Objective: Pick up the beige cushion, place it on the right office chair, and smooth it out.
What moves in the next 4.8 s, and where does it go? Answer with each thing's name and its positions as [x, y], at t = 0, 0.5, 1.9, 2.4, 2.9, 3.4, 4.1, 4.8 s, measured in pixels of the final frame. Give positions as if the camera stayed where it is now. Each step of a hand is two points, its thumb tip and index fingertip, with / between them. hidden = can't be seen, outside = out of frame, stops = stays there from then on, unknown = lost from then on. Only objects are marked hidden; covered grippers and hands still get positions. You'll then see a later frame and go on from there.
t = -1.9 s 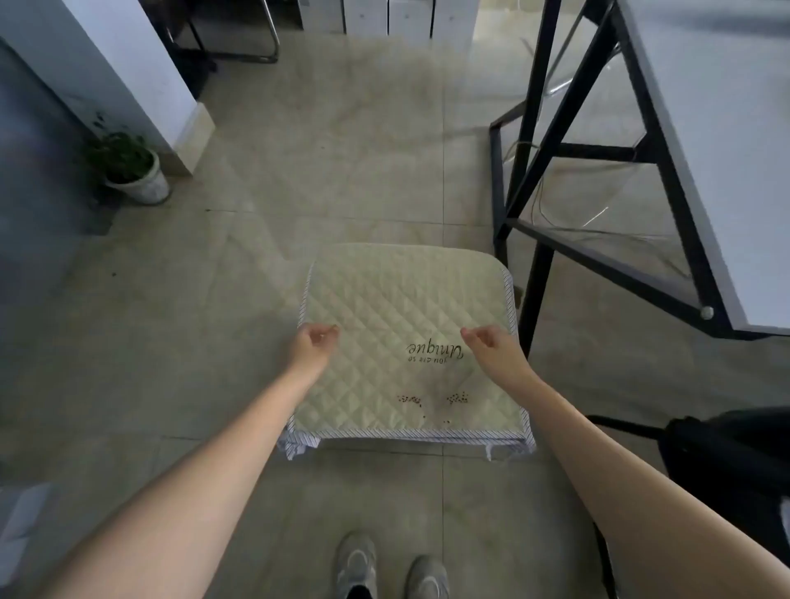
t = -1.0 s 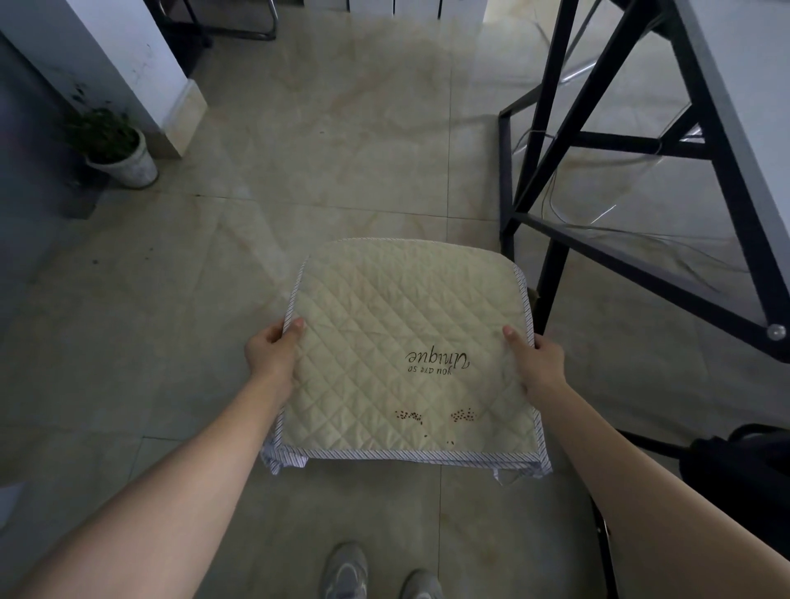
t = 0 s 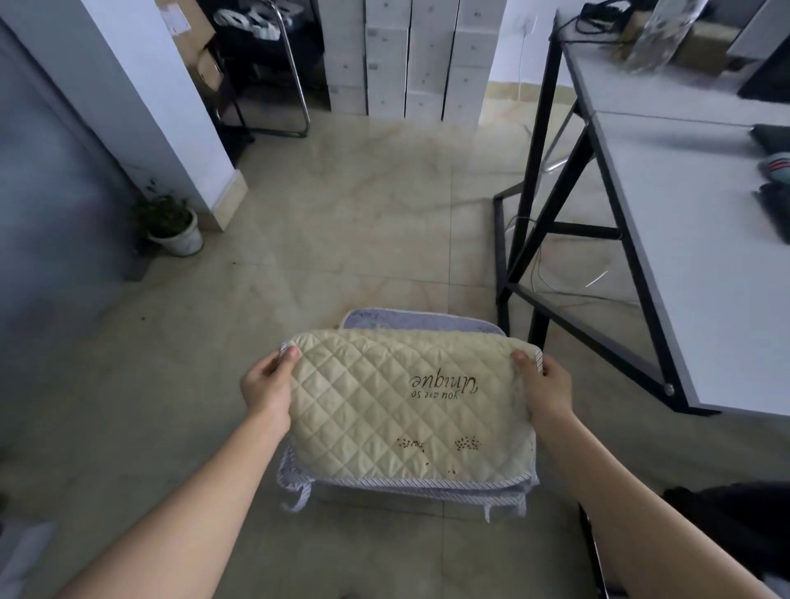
beige quilted cushion: [412, 364] [420, 383] outside hidden hidden hidden hidden hidden
left hand: [297, 348]/[291, 346] [280, 365]/[272, 357] outside outside unknown
right hand: [517, 349]/[514, 353] [540, 361]/[539, 352] outside unknown

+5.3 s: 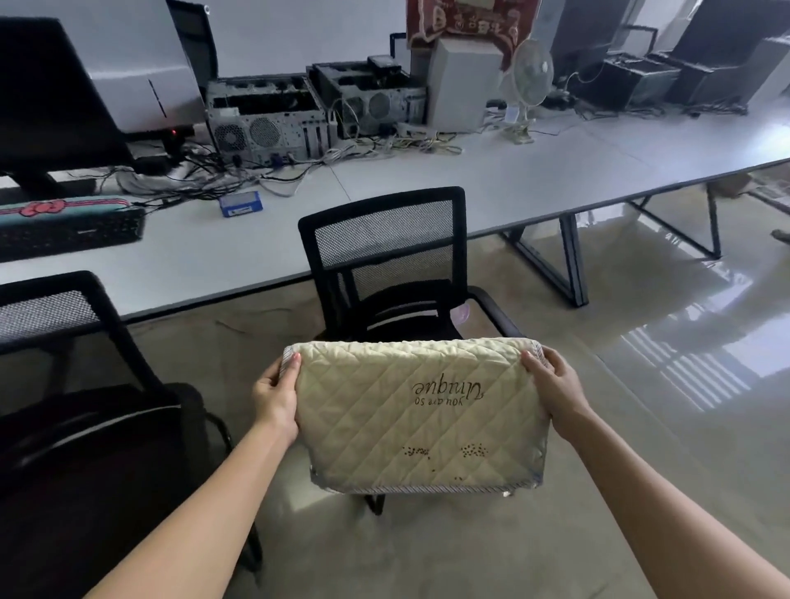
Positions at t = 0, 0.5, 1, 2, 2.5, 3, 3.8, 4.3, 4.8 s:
beige quilted cushion: [416, 368] [438, 347] [429, 323] [427, 398] stops
left hand: [299, 352]/[295, 351] [339, 347]/[336, 345] [349, 333]/[352, 332] [366, 422]/[368, 426] [366, 419]/[362, 427] [397, 368]/[382, 356] [432, 416]/[415, 403] [409, 425]/[388, 413] [404, 392]/[394, 394]
right hand: [523, 348]/[526, 344] [519, 316]/[517, 311] [486, 290]/[486, 287] [465, 364]/[466, 357] [466, 359]/[472, 349] [407, 365]/[401, 351] [444, 401]/[439, 385] [474, 386]/[471, 369] [464, 366]/[463, 367]

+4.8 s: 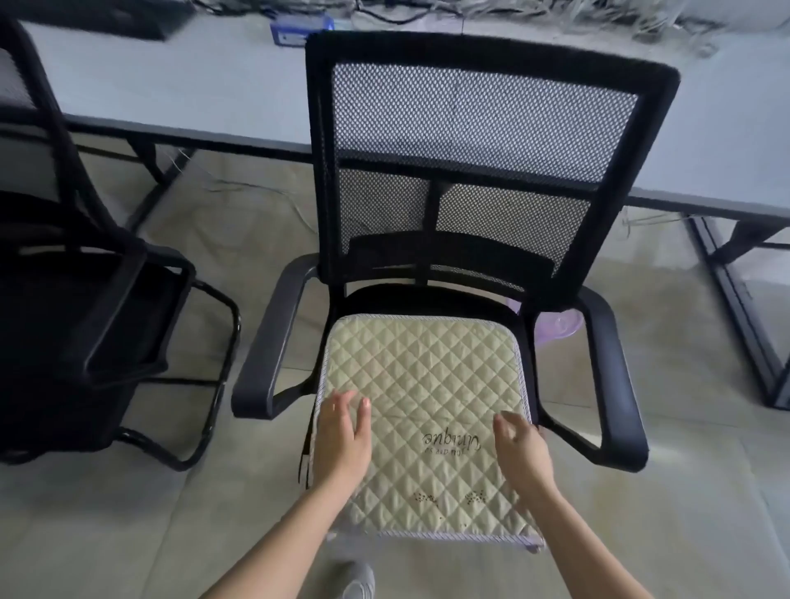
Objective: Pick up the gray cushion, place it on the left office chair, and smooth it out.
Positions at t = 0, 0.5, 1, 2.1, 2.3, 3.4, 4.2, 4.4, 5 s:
left hand: [365, 401]/[359, 394] [128, 370]/[145, 365] outside outside outside outside outside outside outside
right hand: [494, 415]/[498, 412] [398, 360]/[400, 378] outside outside outside outside outside outside outside

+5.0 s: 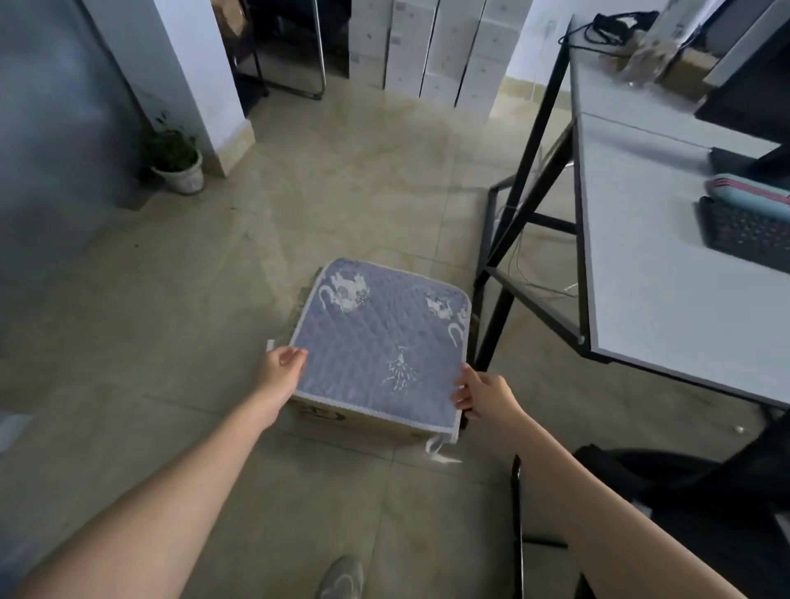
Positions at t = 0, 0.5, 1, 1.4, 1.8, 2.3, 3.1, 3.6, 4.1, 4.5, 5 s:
gray quilted cushion: [383, 342] [383, 342] [380, 340] [388, 337] [393, 325] [400, 344] [427, 466] outside outside outside outside
left hand: [303, 351]/[308, 353] [308, 328]/[311, 330] [308, 316]/[301, 317] [314, 308]/[316, 309] [303, 287]/[298, 286] [276, 294]/[270, 289] [239, 404]/[240, 413] [221, 564]/[213, 533] outside outside outside
right hand: [461, 362]/[453, 386] [453, 346]/[458, 373] [452, 337]/[459, 353] [467, 331]/[461, 345] [488, 315]/[479, 323] [529, 336]/[520, 342] [596, 425]/[582, 429] [664, 542]/[645, 544] outside outside outside

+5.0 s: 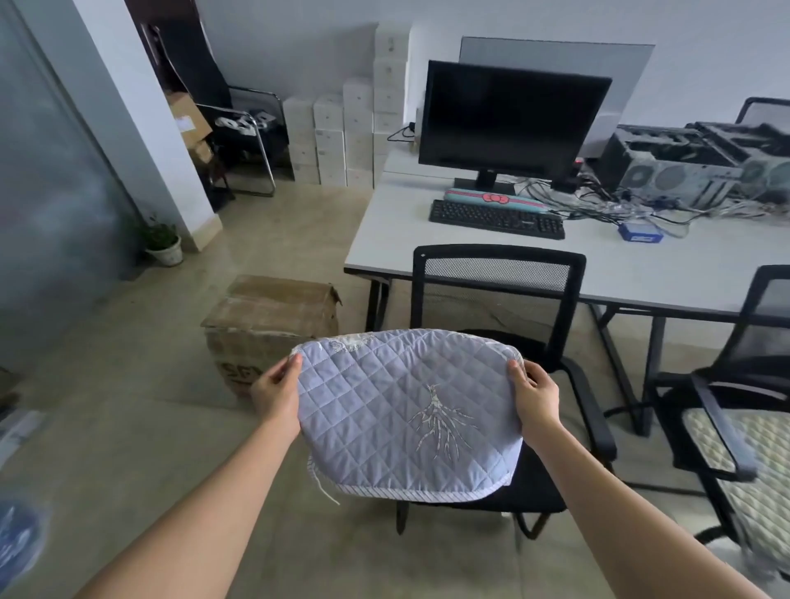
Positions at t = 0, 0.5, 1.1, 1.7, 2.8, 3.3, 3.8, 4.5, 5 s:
gray quilted cushion: [410, 389] [504, 408] [522, 419] [489, 439] [480, 449] [476, 442] stops
left hand: [300, 354]/[297, 354] [406, 372]/[400, 369] [442, 391]/[444, 393] [423, 426]/[420, 428] [420, 438]/[418, 445] [471, 410]/[464, 391] [450, 412]/[441, 393] [455, 468]/[437, 449] [462, 459]/[443, 441]
right hand: [511, 359]/[507, 362] [619, 380]/[615, 381] [607, 387]/[604, 389] [550, 406]/[549, 409] [541, 433]/[546, 439] [485, 409]/[486, 392] [503, 408]/[509, 392] [518, 468]/[525, 448] [532, 450]/[528, 457]

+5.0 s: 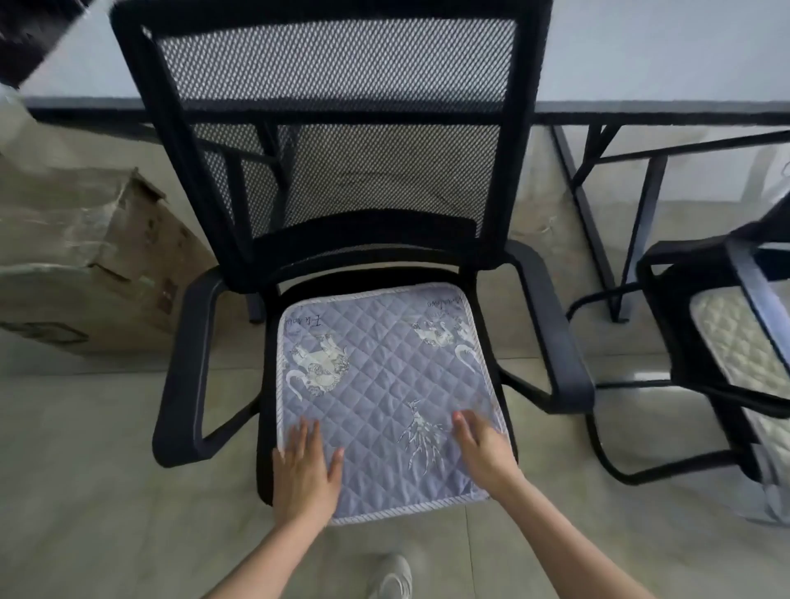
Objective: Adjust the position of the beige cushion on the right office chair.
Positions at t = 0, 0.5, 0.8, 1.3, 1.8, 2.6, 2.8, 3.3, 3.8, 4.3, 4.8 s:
beige quilted cushion: [753, 364] [753, 364] [753, 364] [753, 364] [753, 364] [753, 364] [753, 364] [753, 364] outside outside outside
left hand: [339, 443]/[311, 415] [452, 375]/[434, 369] [643, 376]/[624, 379] outside outside outside outside outside [745, 381]/[719, 391] [729, 367]/[722, 367] [727, 366]/[721, 368]
right hand: [454, 413]/[452, 416] [572, 396]/[554, 421] [766, 410]/[741, 430] outside outside outside outside outside outside outside outside

